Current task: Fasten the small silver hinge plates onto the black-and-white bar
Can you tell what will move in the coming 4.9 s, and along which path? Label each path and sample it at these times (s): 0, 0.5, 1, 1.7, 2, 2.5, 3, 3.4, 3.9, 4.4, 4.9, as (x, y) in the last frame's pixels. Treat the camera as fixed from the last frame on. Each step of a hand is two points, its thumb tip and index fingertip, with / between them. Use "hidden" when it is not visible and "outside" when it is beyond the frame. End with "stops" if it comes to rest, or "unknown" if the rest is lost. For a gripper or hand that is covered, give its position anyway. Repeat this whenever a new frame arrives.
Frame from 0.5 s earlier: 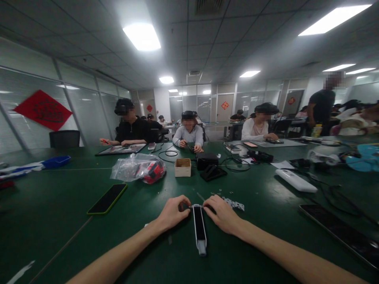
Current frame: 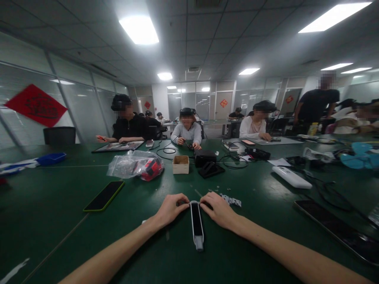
small silver hinge plate: (226, 198) (226, 198) (226, 198) (224, 197) (224, 195) (226, 187) (225, 195) (227, 195) (230, 196) stops
right hand: (201, 203)/(200, 204) (208, 196)/(207, 191) (234, 189)/(231, 187) (238, 203)/(229, 196) (233, 196)/(230, 197) (229, 188)/(226, 188) (229, 198)/(226, 196) (227, 200)/(229, 202) (214, 199)/(213, 200) (207, 201)/(203, 200) (207, 200)/(203, 203)

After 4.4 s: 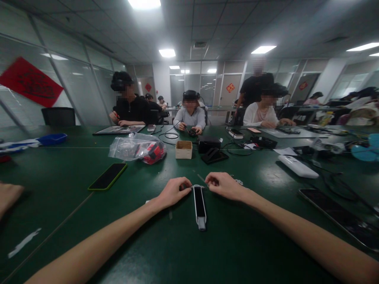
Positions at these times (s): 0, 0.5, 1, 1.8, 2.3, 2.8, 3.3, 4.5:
right hand: (210, 186)/(206, 185) (210, 186)/(206, 187) (209, 186)/(206, 188) (208, 186)/(205, 188) (198, 182)/(197, 180) (203, 183)/(203, 181) (206, 187)/(205, 189) (205, 188)/(205, 190)

